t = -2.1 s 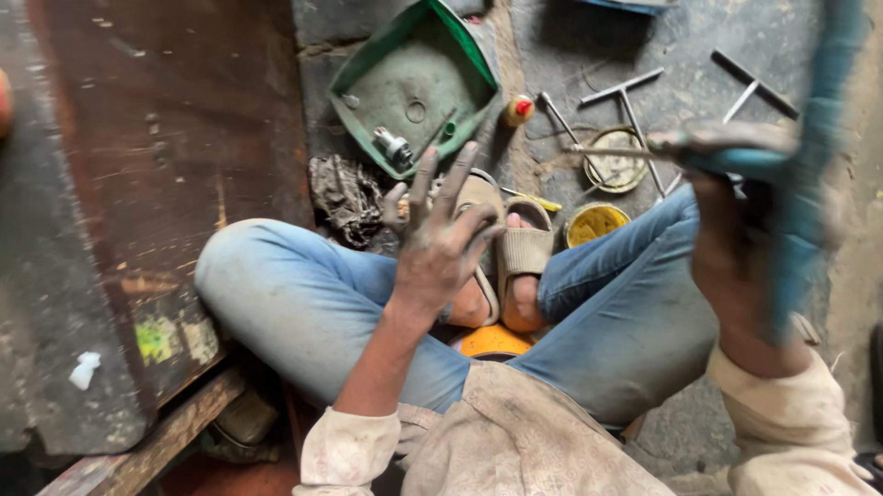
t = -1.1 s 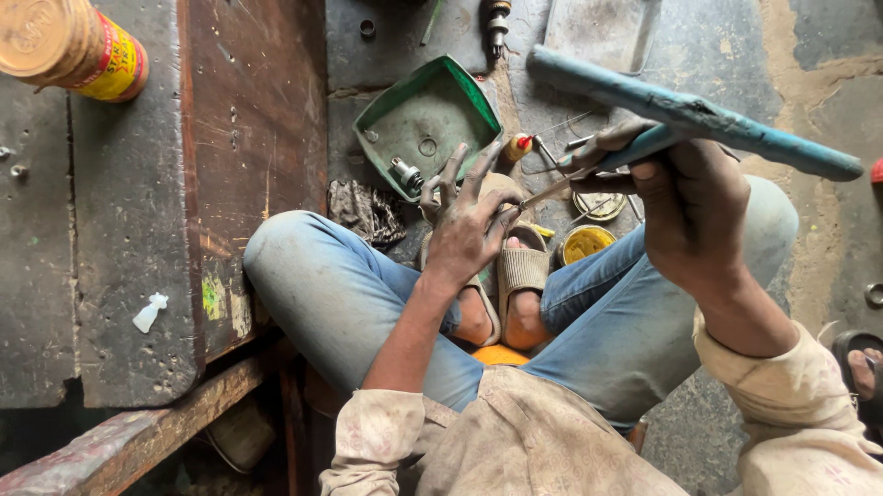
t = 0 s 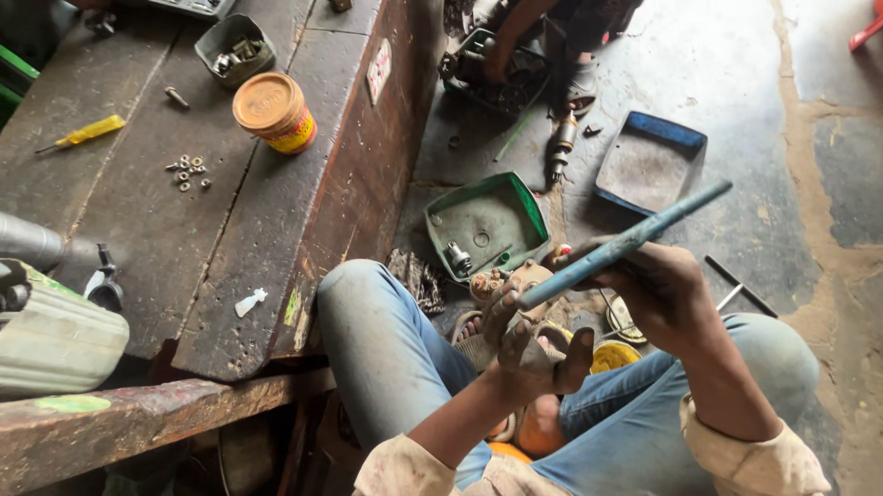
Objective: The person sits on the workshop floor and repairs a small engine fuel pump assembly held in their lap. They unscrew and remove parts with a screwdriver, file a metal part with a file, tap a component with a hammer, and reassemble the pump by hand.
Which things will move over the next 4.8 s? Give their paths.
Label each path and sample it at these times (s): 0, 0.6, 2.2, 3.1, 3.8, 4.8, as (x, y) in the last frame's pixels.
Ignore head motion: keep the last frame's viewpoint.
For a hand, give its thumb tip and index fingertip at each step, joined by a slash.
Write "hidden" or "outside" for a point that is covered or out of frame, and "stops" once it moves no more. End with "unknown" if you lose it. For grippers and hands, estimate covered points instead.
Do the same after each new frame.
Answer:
blue T-handle screwdriver: (607, 262) (657, 291) (559, 442) (515, 440) (591, 479) (588, 222)
left hand: (575, 335)/(586, 339) (697, 316)/(677, 245) (644, 470)/(651, 459) (587, 482)/(587, 468) outside/(639, 488) (506, 313)/(514, 267)
right hand: (600, 277)/(587, 254) (651, 288)/(642, 250) (717, 284)/(681, 295) (648, 364)/(647, 362) (619, 429)/(602, 394) (651, 187)/(580, 195)

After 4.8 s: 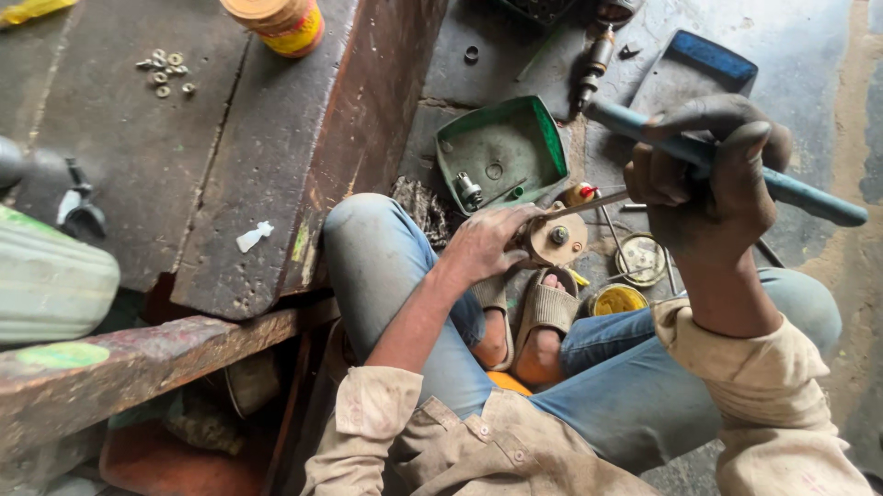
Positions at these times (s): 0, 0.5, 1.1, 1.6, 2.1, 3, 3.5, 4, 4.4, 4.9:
blue T-handle screwdriver: (669, 172) (671, 172) (660, 161) (629, 175) (635, 210) (753, 218) (733, 227) (702, 252) (721, 197) (639, 237)
left hand: (524, 256)/(540, 208) (529, 259)/(536, 203) (553, 273)/(547, 200) (554, 274)/(545, 201) (559, 275)/(545, 198) (587, 258)/(591, 239) (585, 253)/(582, 237) (564, 277)/(560, 187) (559, 270)/(550, 191) (566, 274)/(557, 197)
right hand: (769, 135)/(663, 137) (768, 134)/(666, 132) (590, 177)/(577, 146) (538, 175)/(580, 142) (612, 138)/(666, 173) outside/(842, 169) (870, 243)/(812, 192) (716, 287)/(691, 274) (782, 137)/(718, 120) (642, 221)/(690, 200)

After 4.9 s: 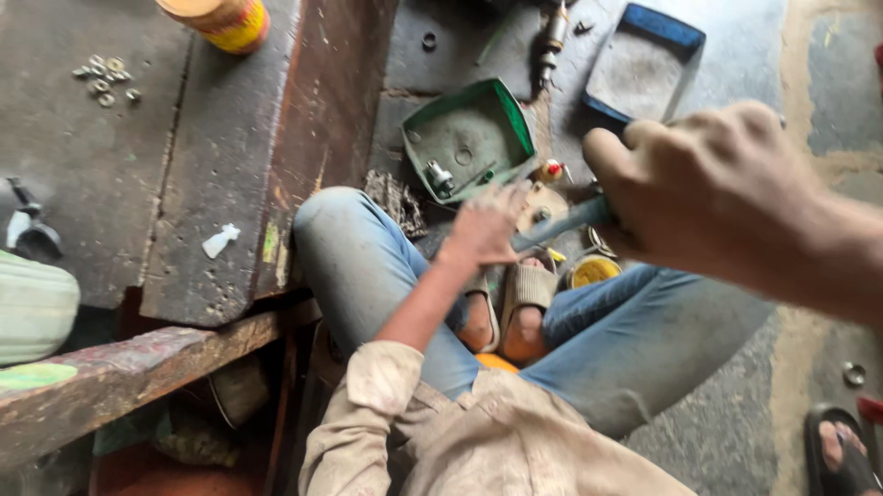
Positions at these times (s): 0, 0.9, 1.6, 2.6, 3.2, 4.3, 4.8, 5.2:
blue T-handle screwdriver: (596, 204) (741, 222) (709, 230) (660, 206) (690, 174) (625, 148) (617, 168) (626, 170)
left hand: (538, 249)/(523, 175) (561, 257)/(513, 186) (555, 263)/(515, 192) (556, 253)/(518, 189) (531, 226)/(523, 196) (522, 217)/(526, 198) (542, 254)/(520, 178) (545, 250)/(521, 177)
right hand: (597, 188)/(639, 163) (761, 263)/(761, 235) (777, 253)/(773, 234) outside/(810, 40) (864, 132)/(743, 161) (678, 126)/(597, 120) (604, 158)/(610, 149) (603, 100)/(607, 115)

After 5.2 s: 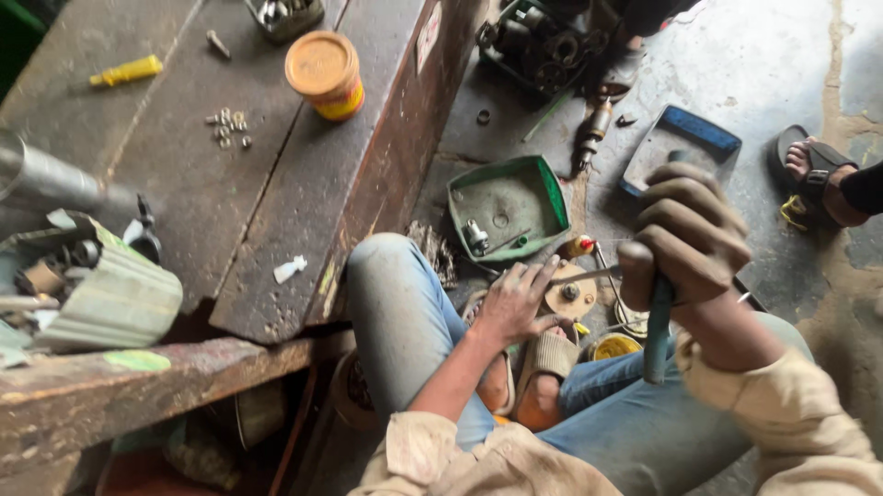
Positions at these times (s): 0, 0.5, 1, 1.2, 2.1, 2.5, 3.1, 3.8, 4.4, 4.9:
blue T-handle screwdriver: (648, 276) (673, 221) (691, 207) (682, 205) (678, 216) (665, 220) (694, 295) (704, 292) (715, 313) (691, 327)
round metal pump assembly: (563, 293) (563, 288) (561, 285) (560, 286) (552, 279) (563, 287) (563, 288) (563, 289) (564, 290) (568, 296)
left hand: (569, 326)/(553, 254) (565, 322)/(562, 250) (563, 316)/(554, 243) (564, 317)/(555, 247) (549, 263)/(554, 235) (577, 321)/(551, 244) (575, 326)/(552, 246) (577, 324)/(555, 248) (571, 325)/(556, 251) (566, 330)/(558, 265)
right hand: (632, 217)/(635, 226) (746, 195)/(710, 187) (779, 173)/(672, 178) (761, 168)/(666, 177) (652, 186)/(652, 202) (718, 172)/(695, 195) (819, 276)/(724, 288) (843, 264)/(749, 305) (746, 337)/(698, 331) (690, 366)/(703, 342)

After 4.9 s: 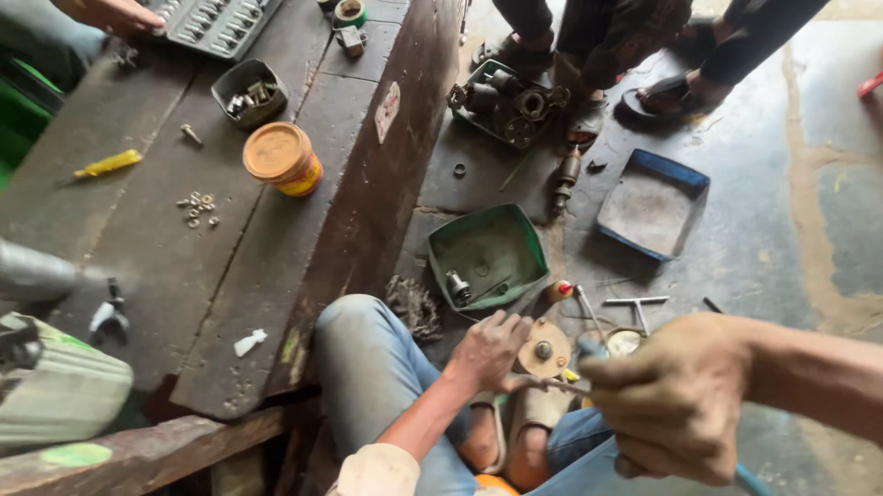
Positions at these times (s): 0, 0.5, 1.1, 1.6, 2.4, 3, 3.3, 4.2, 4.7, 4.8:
blue T-handle screwdriver: (614, 400) (629, 421) (622, 453) (620, 440) (637, 326) (620, 342) (623, 327) (619, 316) (602, 315) (602, 315)
small pale green cap: (501, 289) (501, 289) (501, 289) (501, 289) (501, 289) (501, 289) (501, 289) (502, 285) (503, 284) (512, 264)
left hand: (539, 387)/(526, 320) (542, 392)/(530, 321) (538, 393)/(531, 325) (545, 396)/(529, 327) (545, 400)/(538, 315) (549, 397)/(534, 314) (552, 397)/(532, 316) (507, 277)/(510, 264) (502, 293)/(512, 280) (521, 267)/(515, 244)
right hand: (613, 442)/(629, 414) (705, 458)/(630, 427) (603, 495)/(626, 478) outside/(634, 475) (767, 348)/(689, 319) (608, 377)/(641, 344) (658, 309)/(668, 309) (616, 288)/(650, 283) (651, 307)/(653, 294) (651, 391)/(647, 365)

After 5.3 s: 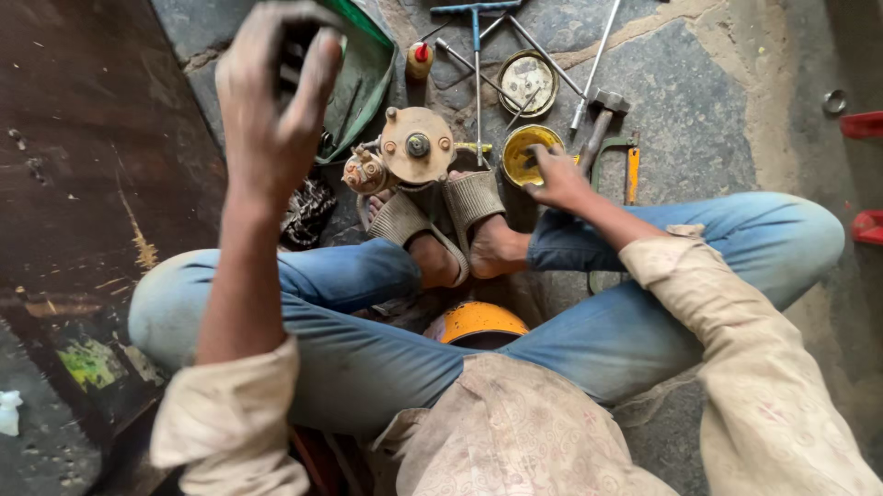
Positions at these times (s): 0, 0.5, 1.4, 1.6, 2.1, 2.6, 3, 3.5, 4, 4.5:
small pale green cap: (335, 39) (303, 74) (296, 47) (304, 45) (299, 47) (303, 52) (309, 59) stops
left hand: (321, 51)/(314, 34) (307, 73)/(288, 59) (288, 54)/(280, 29) (295, 59)/(283, 29) (286, 52)/(282, 29) (294, 59)/(286, 35) (302, 64)/(297, 41) (307, 70)/(297, 43) (310, 71)/(299, 42) (308, 72)/(290, 38)
right hand: (526, 186)/(532, 145) (509, 188)/(520, 134) (469, 154)/(437, 112) (468, 153)/(434, 114) (456, 160)/(428, 114) (475, 160)/(454, 117) (446, 179)/(445, 101) (413, 191)/(438, 124) (438, 172)/(456, 77) (459, 194)/(454, 105)

